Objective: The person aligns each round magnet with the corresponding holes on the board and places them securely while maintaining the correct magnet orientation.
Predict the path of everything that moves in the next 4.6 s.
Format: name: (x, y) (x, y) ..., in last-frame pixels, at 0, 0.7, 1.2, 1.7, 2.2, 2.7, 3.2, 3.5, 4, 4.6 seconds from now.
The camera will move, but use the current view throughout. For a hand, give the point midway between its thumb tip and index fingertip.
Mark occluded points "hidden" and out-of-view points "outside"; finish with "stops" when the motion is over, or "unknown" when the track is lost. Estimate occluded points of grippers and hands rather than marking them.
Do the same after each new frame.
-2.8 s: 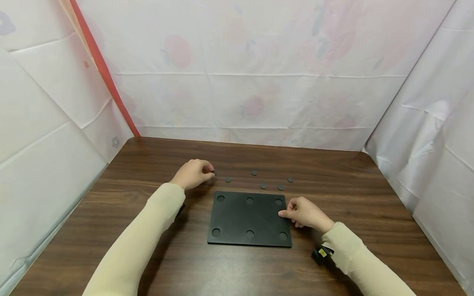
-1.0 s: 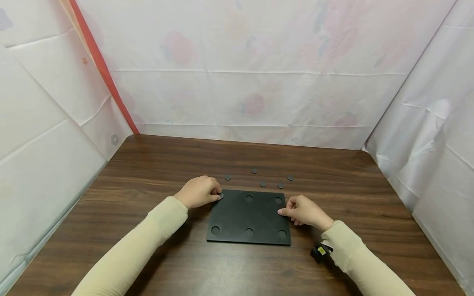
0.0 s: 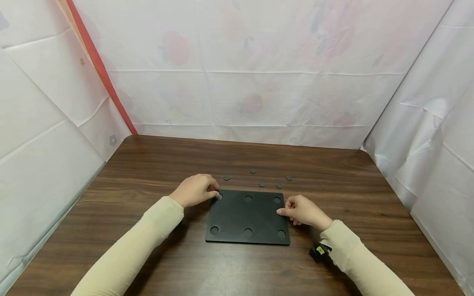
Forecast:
round dark magnet: (227, 178) (227, 178) (227, 178) (227, 178) (226, 177) (227, 178) (226, 177) (226, 177) (224, 177) (216, 183)
left hand: (212, 194) (215, 179) (219, 169) (222, 172) (221, 178) (220, 178) (220, 179) (220, 178) (216, 179) (207, 186)

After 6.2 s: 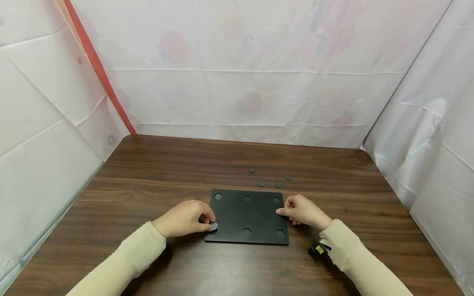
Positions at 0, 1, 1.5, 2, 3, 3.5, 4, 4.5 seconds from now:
left hand: (206, 228) (205, 232) (205, 232) (205, 233) (208, 204) (207, 199) (207, 203) (207, 205)

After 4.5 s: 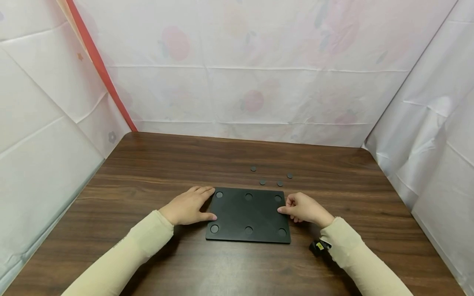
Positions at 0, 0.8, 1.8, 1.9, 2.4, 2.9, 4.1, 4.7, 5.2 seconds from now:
round dark magnet: (290, 176) (290, 176) (290, 176) (290, 176) (290, 176) (289, 176) (284, 177) (267, 181) (254, 191)
right hand: (278, 212) (277, 186) (284, 176) (284, 177) (286, 178) (284, 178) (281, 178) (263, 184) (249, 193)

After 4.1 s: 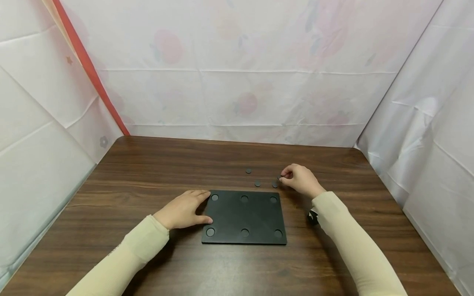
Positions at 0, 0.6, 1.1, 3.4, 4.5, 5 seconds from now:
round dark magnet: (278, 178) (262, 183) (249, 193) (244, 199) stops
right hand: (275, 179) (258, 186) (244, 195) (239, 199) (257, 179) (267, 180)

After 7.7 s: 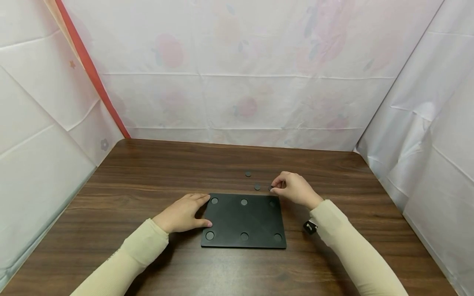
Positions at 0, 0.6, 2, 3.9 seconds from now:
round dark magnet: (271, 188) (257, 203) (244, 236) (244, 236)
right hand: (266, 190) (251, 207) (238, 238) (253, 193)

